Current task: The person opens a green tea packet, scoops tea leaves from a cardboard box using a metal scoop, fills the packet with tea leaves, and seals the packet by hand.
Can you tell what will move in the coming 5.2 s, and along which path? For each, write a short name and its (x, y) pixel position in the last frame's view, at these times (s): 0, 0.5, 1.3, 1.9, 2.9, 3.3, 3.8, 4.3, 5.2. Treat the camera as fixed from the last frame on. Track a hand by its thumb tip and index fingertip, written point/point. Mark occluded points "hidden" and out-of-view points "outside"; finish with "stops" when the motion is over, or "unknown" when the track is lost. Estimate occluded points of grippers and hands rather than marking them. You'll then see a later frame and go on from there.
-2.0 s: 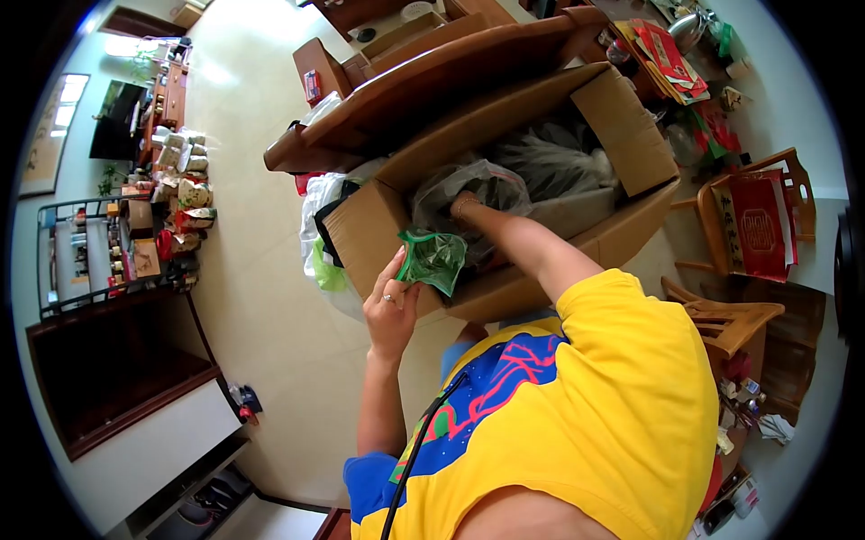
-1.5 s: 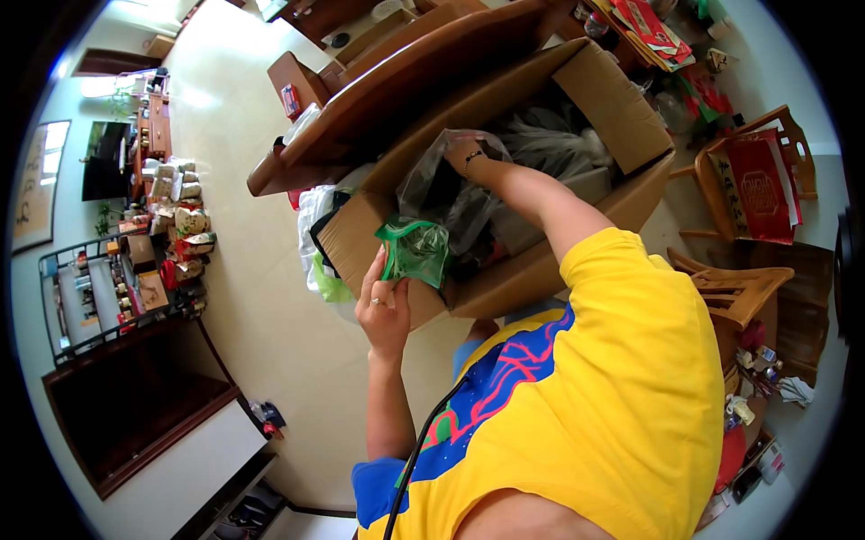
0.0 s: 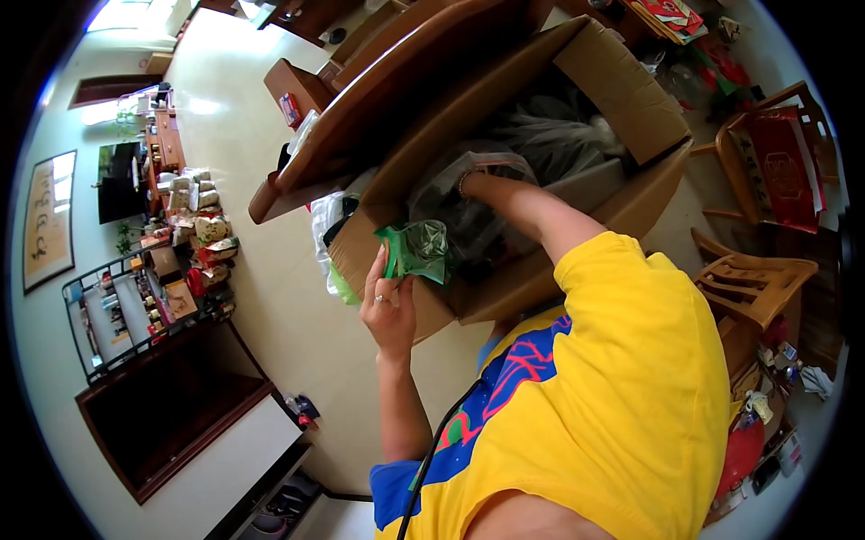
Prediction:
green tea packet: (415, 251) (414, 261) (410, 268) (411, 267) (438, 251) (438, 264) (419, 265) (385, 244) (387, 235)
metal scoop: hidden hidden (472, 213) (491, 205) (533, 171) (480, 199) (453, 208) (499, 203) hidden
left hand: (409, 274)/(400, 280) (407, 284)/(397, 293) (396, 287)/(383, 298) (400, 283)/(385, 295) (420, 253)/(405, 252) (425, 245)/(407, 244) (405, 252)/(387, 253) (371, 260)/(355, 269) (377, 257)/(363, 271)
right hand: (445, 180)/(452, 167) (459, 181)/(475, 169) (503, 209)/(515, 204) (537, 201)/(545, 194) (621, 165)/(624, 166) (545, 169)/(574, 148) (508, 167)/(535, 136) (522, 189)/(542, 178) (463, 176)/(459, 174)

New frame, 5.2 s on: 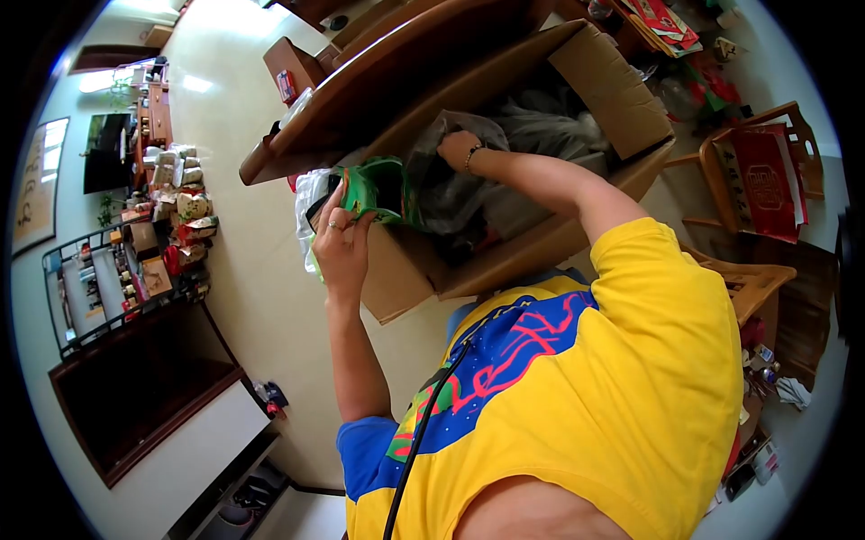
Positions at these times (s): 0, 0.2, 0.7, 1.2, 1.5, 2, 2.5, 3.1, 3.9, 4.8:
green tea packet: (380, 192) (381, 191) (382, 187) (391, 177) (399, 172) (398, 172) (397, 183) (401, 201) (403, 202) (415, 215)
metal scoop: hidden hidden hidden hidden hidden hidden hidden (472, 175) (499, 178) (461, 135)
left hand: (368, 213)/(353, 225) (369, 212)/(354, 224) (373, 206)/(359, 219) (380, 196)/(366, 207) (388, 191)/(373, 200) (387, 193)/(374, 200) (382, 203)/(367, 213) (387, 216)/(366, 227) (387, 212)/(368, 220) (404, 182)/(396, 175)
right hand: (452, 155)/(448, 154) (455, 147)/(450, 145) (455, 153)/(455, 149) (463, 132)/(464, 130) (459, 150)/(465, 136) (456, 156)/(460, 148) (462, 166)/(483, 152) (499, 175)/(511, 170) (537, 175)/(543, 175) (514, 113)/(548, 107)

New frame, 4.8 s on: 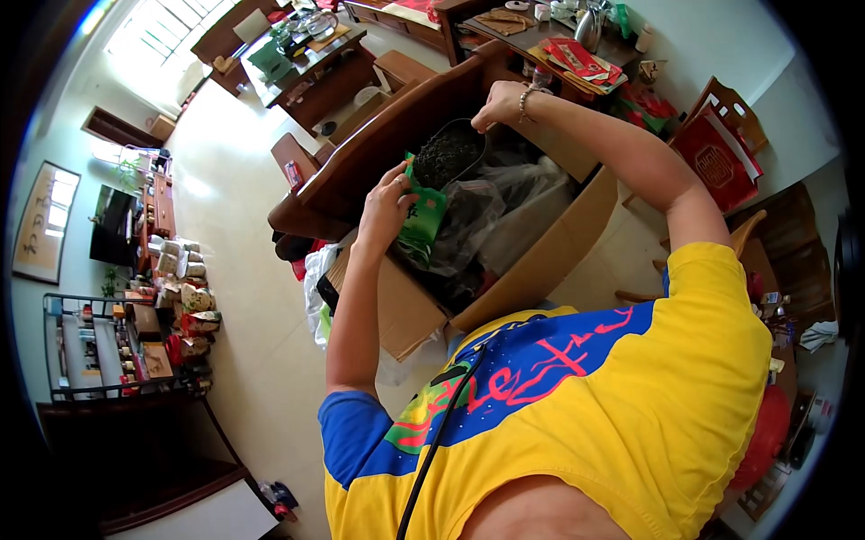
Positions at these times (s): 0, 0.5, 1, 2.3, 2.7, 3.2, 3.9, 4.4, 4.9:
green tea packet: (423, 219) (428, 214) (398, 215) (393, 219) (397, 219) (402, 216) (405, 219) stops
metal scoop: (449, 153) (432, 162) (476, 155) hidden hidden hidden hidden (472, 240) (473, 229)
left hand: (413, 194)/(407, 187) (415, 194)/(408, 186) (383, 218)/(372, 216) (388, 221)/(380, 223) (391, 220)/(385, 221) (398, 216)/(394, 215) (400, 222)/(392, 223) (400, 228)/(391, 228) (398, 228)/(389, 230)
right hand: (480, 128)/(501, 123) (433, 143)/(435, 120) (504, 127)/(517, 120) (450, 206)/(452, 198) (446, 210)/(451, 205) (444, 217)/(453, 207) (475, 223)/(482, 210) (494, 229)/(494, 221) (498, 215)/(500, 214)

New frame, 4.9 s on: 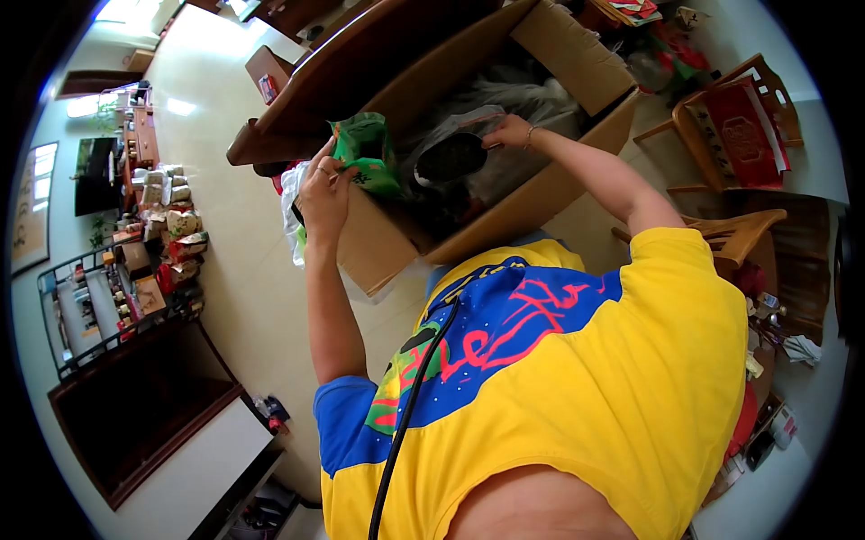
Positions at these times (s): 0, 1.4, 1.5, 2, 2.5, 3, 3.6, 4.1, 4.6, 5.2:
green tea packet: (368, 154) (380, 167) (379, 160) (409, 66) (468, 47) (480, 56) stops
metal scoop: (453, 157) (386, 74) (394, 66) (477, 10) (512, 86) (456, 150) (451, 203) (448, 201) (432, 187) (423, 198)
clear plastic bag of tea leaves: (450, 155) (450, 155) (450, 155) (450, 155) (450, 155) (450, 155) (433, 160) (427, 150) (406, 135) (399, 151)
left hand: (353, 168)/(340, 171) (356, 149)/(344, 148) (355, 146)/(344, 145) (387, 56)/(372, 51) (466, 66)/(456, 62) (372, 112)/(368, 106) (407, 199)/(409, 202) (394, 189)/(398, 187) (354, 162)/(359, 165) (342, 169)/(329, 156)
right hand: (483, 144)/(486, 141) (414, 35)/(450, 14) (431, 32)/(477, 28) (534, 47)/(532, 48) (553, 113)/(559, 113) (504, 145)/(507, 139) (474, 157)/(459, 154) (468, 154)/(467, 156) (462, 146)/(456, 147) (463, 174)/(459, 168)

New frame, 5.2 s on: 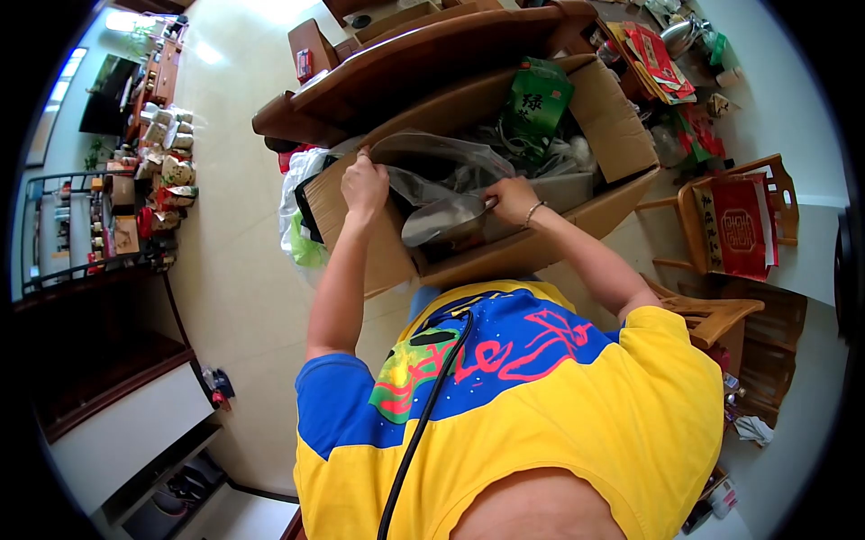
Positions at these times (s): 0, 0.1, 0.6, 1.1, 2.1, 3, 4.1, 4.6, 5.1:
green tea packet: (535, 108) (535, 108) (535, 108) (535, 108) (535, 108) (546, 102) (393, 165) (420, 188) (411, 187)
metal scoop: (445, 220) (451, 198) (473, 151) (475, 148) (479, 142) (474, 185) hidden hidden hidden
clear plastic bag of tea leaves: (435, 169) (436, 163) (447, 174) (443, 159) (438, 160) (467, 170) stops
left hand: (376, 170)/(365, 152) (381, 165)/(366, 137) (418, 212)/(428, 189) (404, 217)/(406, 216) (389, 156)/(384, 152) (538, 89)/(533, 76) (366, 192)/(364, 189) (397, 214)/(388, 209) (392, 212)/(383, 210)
right hand: (490, 208)/(487, 201) (493, 208)/(498, 195) (492, 164)/(522, 163) (487, 138)/(511, 134) (502, 148)/(518, 142) (490, 196)/(502, 183) (466, 143)/(468, 139) (455, 146)/(461, 147) (446, 158)/(456, 148)

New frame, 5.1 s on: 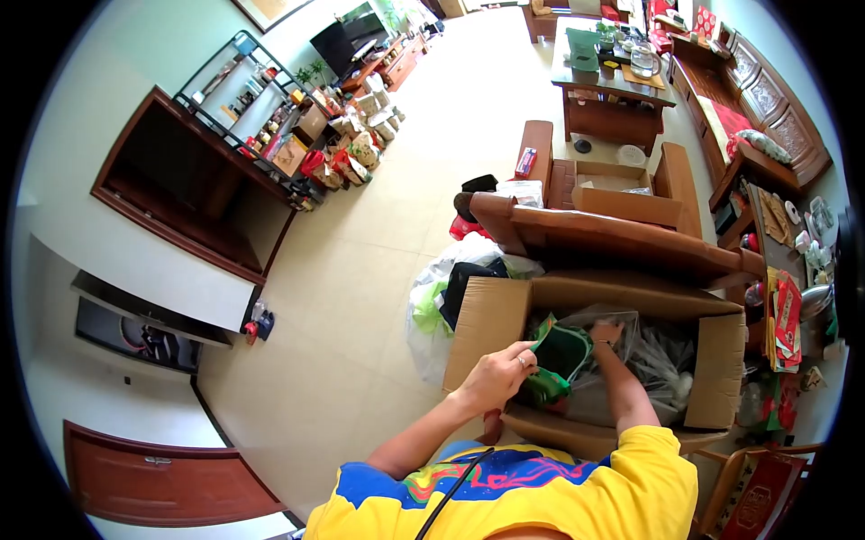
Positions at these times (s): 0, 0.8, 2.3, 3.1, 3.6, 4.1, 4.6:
green tea packet: (557, 359) (552, 353) (558, 361) (561, 363) (563, 372) (556, 385) (552, 379)
metal scoop: hidden hidden hidden (609, 375) (642, 355) (600, 356) (600, 356)
left hand: (533, 369)/(528, 364) (525, 362)/(527, 360) (537, 362)/(534, 357) (545, 359)/(543, 352) (556, 362)/(558, 354) (557, 364)/(560, 355) (548, 363)/(551, 353)
right hand: (584, 330)/(597, 326) (581, 341)/(591, 338) (601, 361)/(611, 364) (632, 385)/(636, 395) (675, 369)/(676, 380) (629, 356)/(645, 352) (625, 354)/(643, 349)

